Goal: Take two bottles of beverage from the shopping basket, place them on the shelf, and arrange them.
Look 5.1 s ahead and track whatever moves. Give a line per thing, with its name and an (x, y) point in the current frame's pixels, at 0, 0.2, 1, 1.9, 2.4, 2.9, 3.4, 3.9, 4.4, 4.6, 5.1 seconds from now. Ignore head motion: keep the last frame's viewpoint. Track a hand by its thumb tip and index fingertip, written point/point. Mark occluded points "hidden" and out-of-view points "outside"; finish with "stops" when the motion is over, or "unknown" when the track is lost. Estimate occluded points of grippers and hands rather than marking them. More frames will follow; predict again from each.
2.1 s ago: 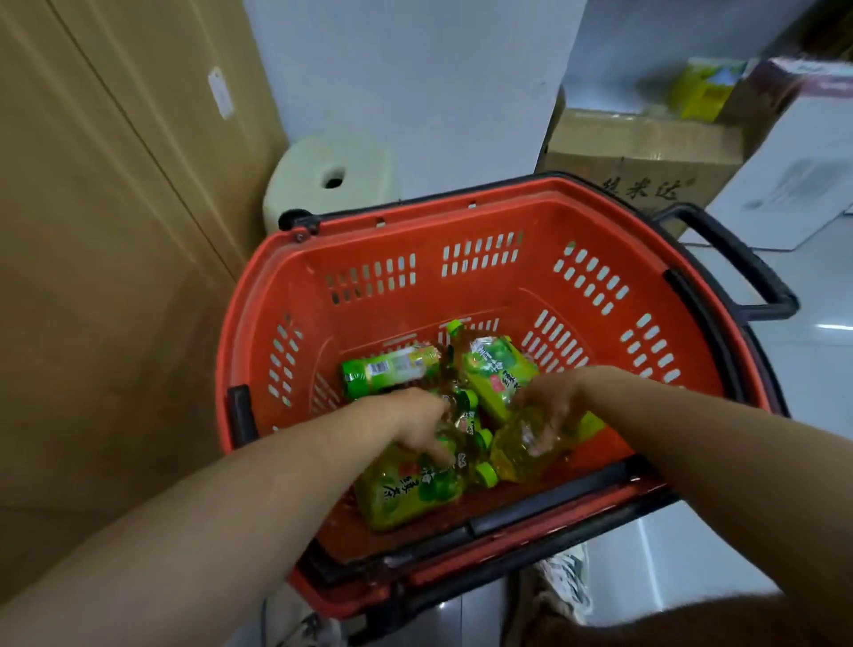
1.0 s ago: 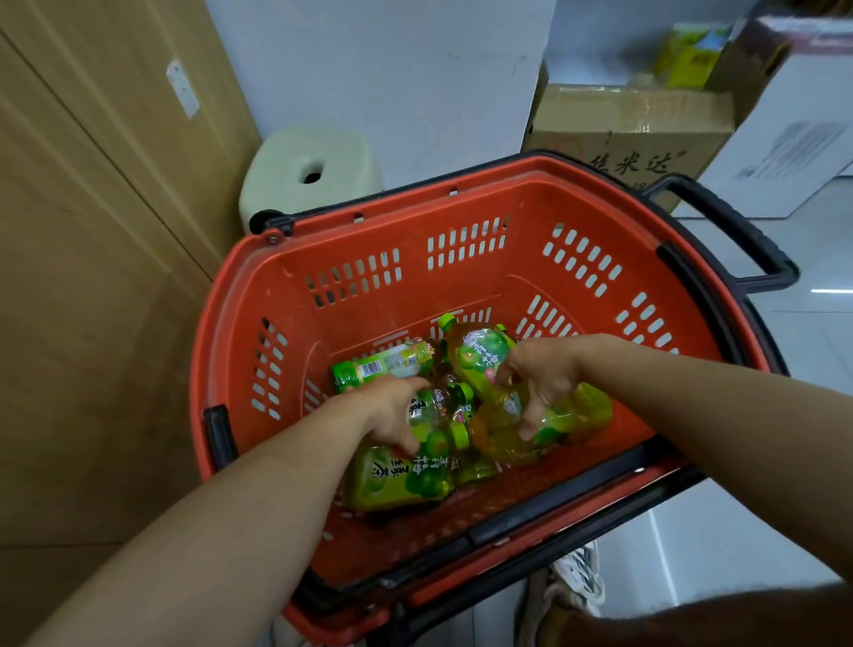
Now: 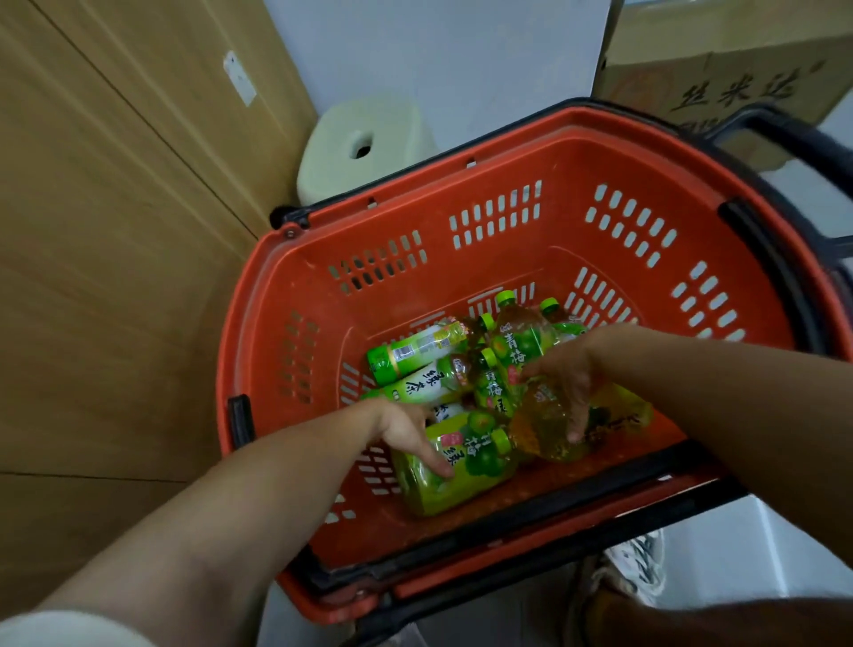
large green plum tea bottle: (566, 418) (570, 417) (104, 342) hidden hidden hidden hidden hidden hidden hidden hidden
right hand: (574, 437)/(516, 374) (584, 431)/(526, 379) (192, 342)/(189, 132) unknown

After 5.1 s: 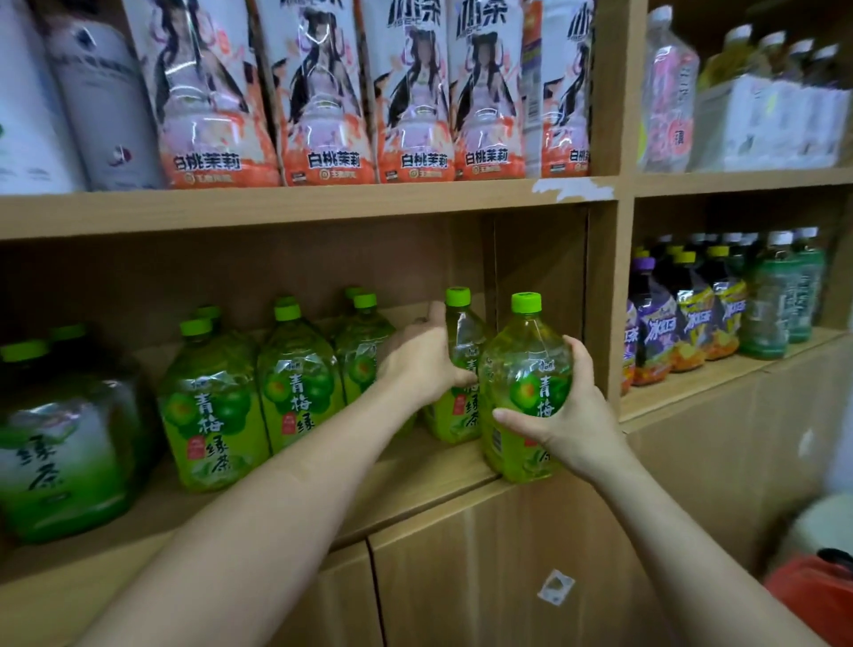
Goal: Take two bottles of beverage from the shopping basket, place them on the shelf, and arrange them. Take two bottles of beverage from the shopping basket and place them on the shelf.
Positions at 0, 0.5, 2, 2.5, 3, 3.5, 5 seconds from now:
large green plum tea bottle: (525, 396) (394, 424) (313, 413) (307, 420) stops
large green plum tea bottle: (457, 374) (277, 465) (216, 441) (224, 438) (211, 451) stops
left hand: (477, 372)/(435, 310) (297, 468)/(252, 353) (235, 473)/(195, 427) (236, 467)/(213, 378) (459, 451)/(473, 431) outside outside
right hand: (488, 421)/(558, 335) (340, 458)/(426, 359) (264, 450)/(355, 361) (291, 471)/(315, 358) (554, 480)/(536, 443) outside outside

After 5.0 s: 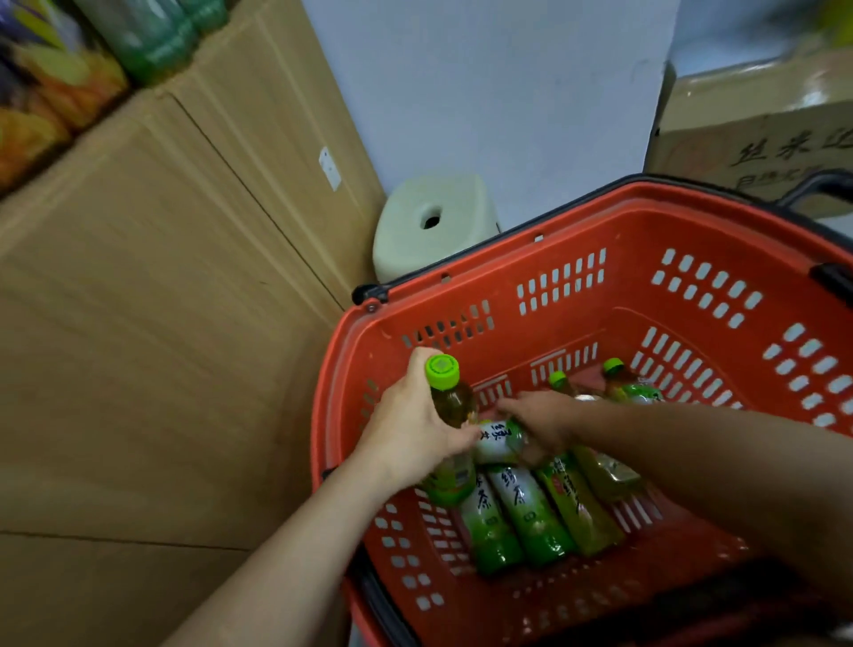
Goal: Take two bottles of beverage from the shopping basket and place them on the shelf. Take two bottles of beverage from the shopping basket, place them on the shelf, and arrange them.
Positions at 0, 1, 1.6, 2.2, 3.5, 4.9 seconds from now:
small green plum tea bottle: (578, 504) (578, 504) (578, 504) (578, 504) (578, 504) (494, 423)
small green tea bottle: (530, 512) (530, 512) (530, 512) (530, 512) (550, 432) (605, 402)

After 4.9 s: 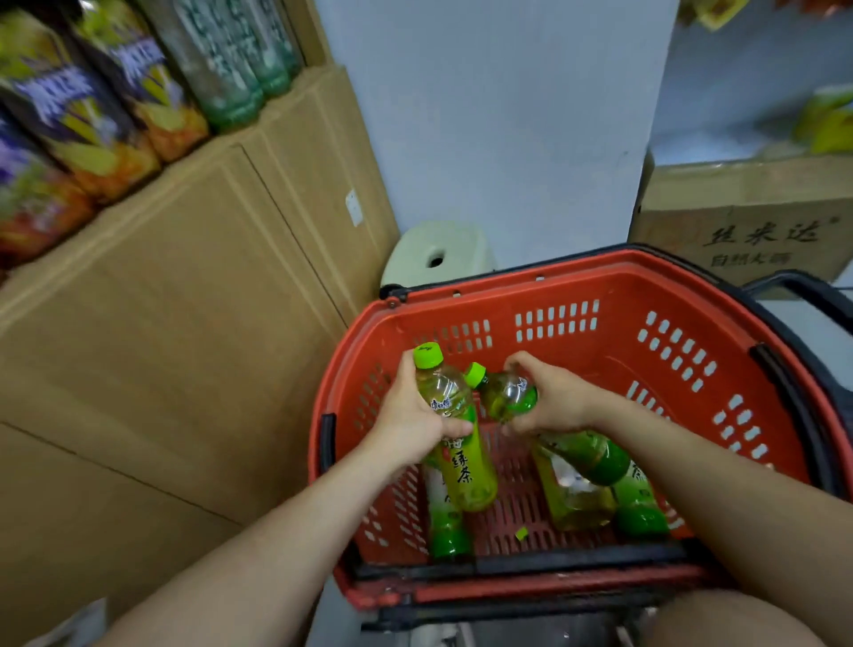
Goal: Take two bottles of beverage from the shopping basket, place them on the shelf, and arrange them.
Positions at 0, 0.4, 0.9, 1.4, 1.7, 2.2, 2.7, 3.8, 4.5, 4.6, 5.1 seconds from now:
small green plum tea bottle: (454, 430) (228, 432) hidden hidden hidden hidden hidden hidden hidden hidden hidden
small green tea bottle: (549, 424) (422, 347) hidden hidden hidden hidden hidden hidden hidden hidden hidden
left hand: (478, 427)/(430, 352) (280, 366)/(194, 295) unknown
right hand: (502, 431)/(503, 372) (360, 359)/(392, 248) unknown

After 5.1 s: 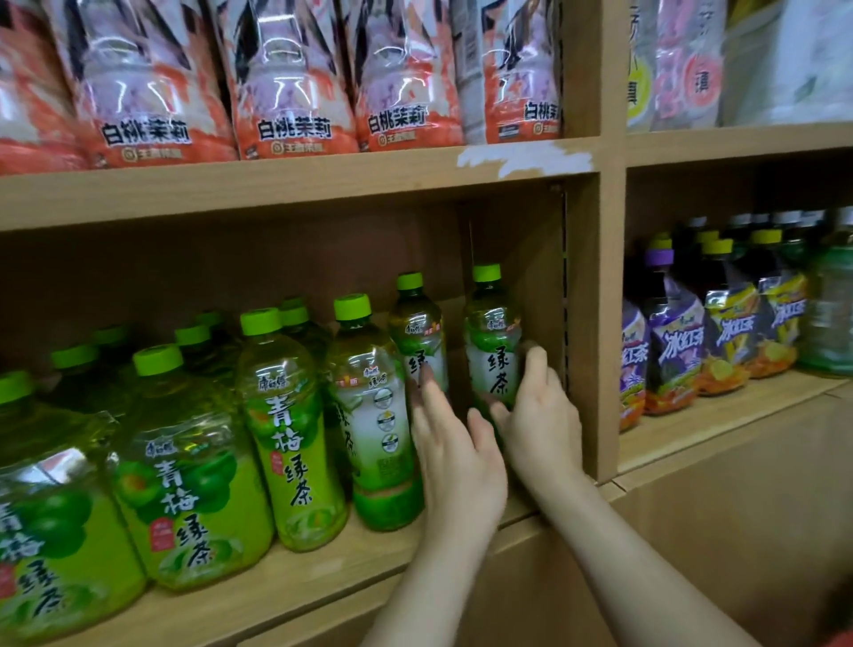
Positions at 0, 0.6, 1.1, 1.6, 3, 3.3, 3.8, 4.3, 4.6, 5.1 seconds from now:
small green tea bottle: (420, 350) (425, 338) (396, 330) stops
small green tea bottle: (494, 350) (477, 337) (444, 285) stops
small green plum tea bottle: (288, 432) (288, 432) (288, 432) (307, 428) (433, 374) (440, 364) (435, 359) (431, 352) stops
small green tea bottle: (372, 415) (372, 415) (372, 415) (425, 404) (499, 364) (491, 353) (487, 350) (481, 344) (478, 342) (475, 340)
left hand: (473, 403)/(421, 358) (456, 365)/(415, 366) (394, 469)/(376, 403) (333, 417)/(245, 321) (453, 415)/(409, 375) (457, 402)/(418, 378) (449, 397)/(418, 380) (445, 389)/(416, 376) (443, 386)/(413, 375) (447, 386)/(408, 350)
right hand: (489, 393)/(527, 344) (480, 367)/(491, 361) (390, 446)/(407, 391) (425, 445)/(439, 389) (487, 392)/(515, 357) (485, 380)/(512, 351) (489, 380)/(512, 358) (491, 375)/(504, 359) (490, 373)/(501, 362) (485, 393)/(493, 360)

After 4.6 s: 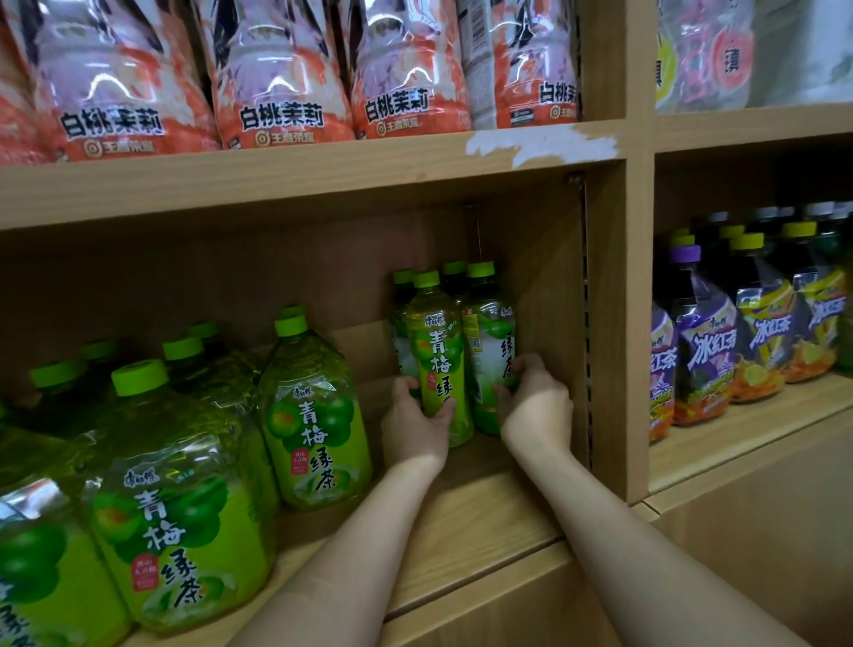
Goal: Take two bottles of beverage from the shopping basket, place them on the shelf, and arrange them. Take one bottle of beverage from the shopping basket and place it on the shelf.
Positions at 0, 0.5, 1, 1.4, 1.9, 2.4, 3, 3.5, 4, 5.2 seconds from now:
large green plum tea bottle: hidden hidden hidden outside outside outside outside hidden outside (285, 452)
left hand: (452, 397)/(420, 385) (456, 397)/(414, 359) (545, 432)/(570, 403) outside outside outside unknown
right hand: (503, 383)/(515, 371) (498, 405)/(506, 368) (568, 439)/(533, 422) outside unknown

